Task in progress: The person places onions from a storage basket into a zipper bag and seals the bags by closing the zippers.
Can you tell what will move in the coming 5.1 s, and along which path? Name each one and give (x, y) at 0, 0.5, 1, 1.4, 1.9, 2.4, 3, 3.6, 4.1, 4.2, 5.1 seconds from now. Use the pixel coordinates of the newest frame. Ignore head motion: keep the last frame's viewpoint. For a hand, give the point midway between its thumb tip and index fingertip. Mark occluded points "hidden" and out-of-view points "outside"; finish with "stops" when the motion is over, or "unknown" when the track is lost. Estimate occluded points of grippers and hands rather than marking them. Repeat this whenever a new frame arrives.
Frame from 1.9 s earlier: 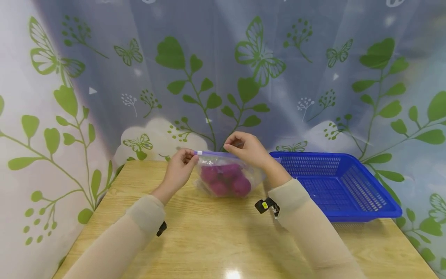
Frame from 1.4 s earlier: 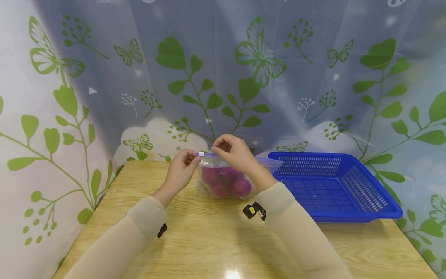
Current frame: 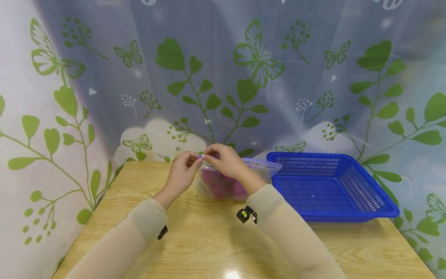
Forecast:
right hand: (204, 156) (206, 158) (206, 159) (206, 159) (207, 159) (209, 159) (212, 159) (214, 160) (216, 160) (217, 160) (223, 160)

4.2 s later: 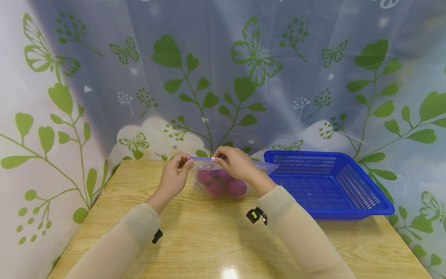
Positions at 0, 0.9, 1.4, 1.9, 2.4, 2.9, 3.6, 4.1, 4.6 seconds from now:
left hand: (194, 160) (193, 160) (191, 160) (188, 161) (187, 162) (186, 163) (185, 165) stops
right hand: (214, 159) (220, 159) (223, 159) (228, 158) (232, 158) (236, 159) (239, 161) (243, 162) (249, 162)

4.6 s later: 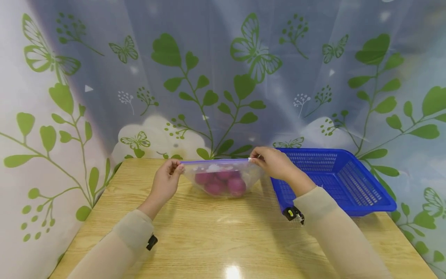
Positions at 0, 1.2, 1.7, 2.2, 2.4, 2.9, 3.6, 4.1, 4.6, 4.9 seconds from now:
left hand: (185, 164) (185, 164) (186, 168) (187, 174) (187, 177) (186, 183) (187, 181) (192, 176) (201, 172) (205, 169)
right hand: (249, 159) (262, 160) (262, 164) (261, 170) (261, 173) (260, 180) (260, 181) (256, 177) (244, 170) (236, 168)

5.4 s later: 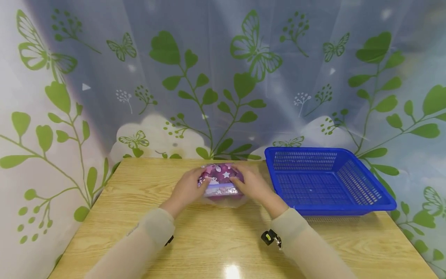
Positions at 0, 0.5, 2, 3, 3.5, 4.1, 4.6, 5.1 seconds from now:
right hand: (230, 170) (228, 177) (227, 176) (221, 168) (221, 174) (221, 165) (222, 163) (224, 172)

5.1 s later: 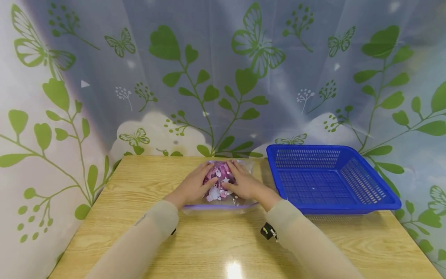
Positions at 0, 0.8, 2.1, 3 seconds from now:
left hand: (216, 171) (217, 185) (213, 190) unknown

